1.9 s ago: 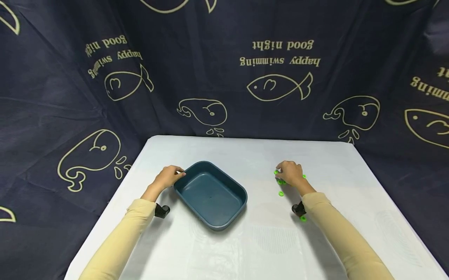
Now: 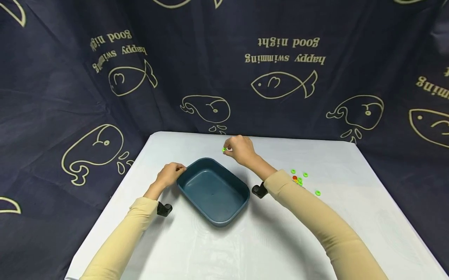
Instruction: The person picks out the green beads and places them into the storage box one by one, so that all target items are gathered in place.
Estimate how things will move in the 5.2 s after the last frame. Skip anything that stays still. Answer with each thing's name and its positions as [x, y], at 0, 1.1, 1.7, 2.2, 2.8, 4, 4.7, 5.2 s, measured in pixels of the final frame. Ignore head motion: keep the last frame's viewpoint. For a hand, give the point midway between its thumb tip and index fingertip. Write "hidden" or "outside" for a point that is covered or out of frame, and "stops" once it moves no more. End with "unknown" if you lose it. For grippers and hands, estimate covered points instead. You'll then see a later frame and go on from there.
green ring bead: [224, 150] [198, 179] stops
right hand: [224, 150] [198, 180] [198, 183] [199, 178] [205, 157] [268, 151] [280, 171] [282, 180]

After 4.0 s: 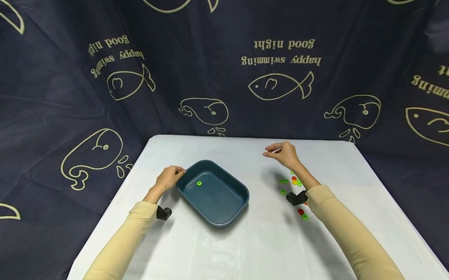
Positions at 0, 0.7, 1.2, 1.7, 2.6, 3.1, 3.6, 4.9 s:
green ring bead: [282, 181] [282, 181] [282, 181] [281, 180] [277, 173] [261, 160] [241, 154] [202, 172]
right hand: [266, 152] [278, 172] [281, 180] [282, 182] [278, 174] [262, 161] [241, 155] [201, 174]

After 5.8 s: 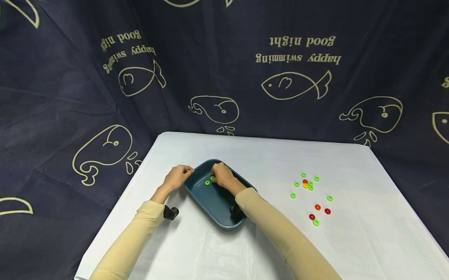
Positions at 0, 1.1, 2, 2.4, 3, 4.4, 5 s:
green ring bead: [297, 184] [297, 184] [297, 184] [297, 184] [298, 182] [264, 155] [231, 155]
right hand: [211, 178] [238, 152] [284, 159] [294, 173] [300, 184] [264, 158] [231, 157]

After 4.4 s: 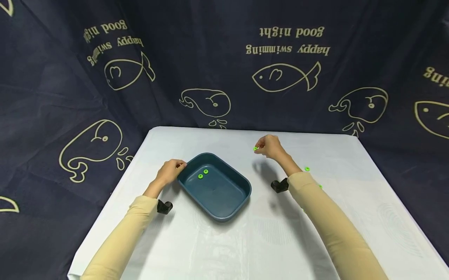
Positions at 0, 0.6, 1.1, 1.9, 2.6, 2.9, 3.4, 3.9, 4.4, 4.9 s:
green ring bead: [255, 148] [223, 148] [204, 164] [193, 181] stops
right hand: [256, 151] [223, 150] [204, 166] [192, 182] [195, 177] [201, 166] [222, 151] [252, 146] [282, 154] [295, 162]

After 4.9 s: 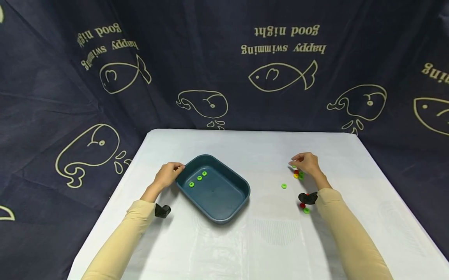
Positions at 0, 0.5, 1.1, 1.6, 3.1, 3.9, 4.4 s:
green ring bead: [294, 166] [294, 165] [294, 165] [290, 159] [215, 147] [204, 167] [206, 174]
right hand: [293, 162] [294, 166] [296, 167] [291, 160] [214, 149] [204, 168] [207, 178]

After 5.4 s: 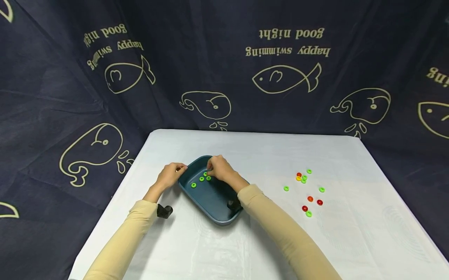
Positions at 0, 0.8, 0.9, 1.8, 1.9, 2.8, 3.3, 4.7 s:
green ring bead: [309, 171] [309, 171] [309, 171] [309, 171] [309, 171] [310, 171] [310, 171] [251, 143]
right hand: [207, 172] [232, 144] [238, 143] [296, 149] [301, 151] [313, 172] [313, 173] [251, 144]

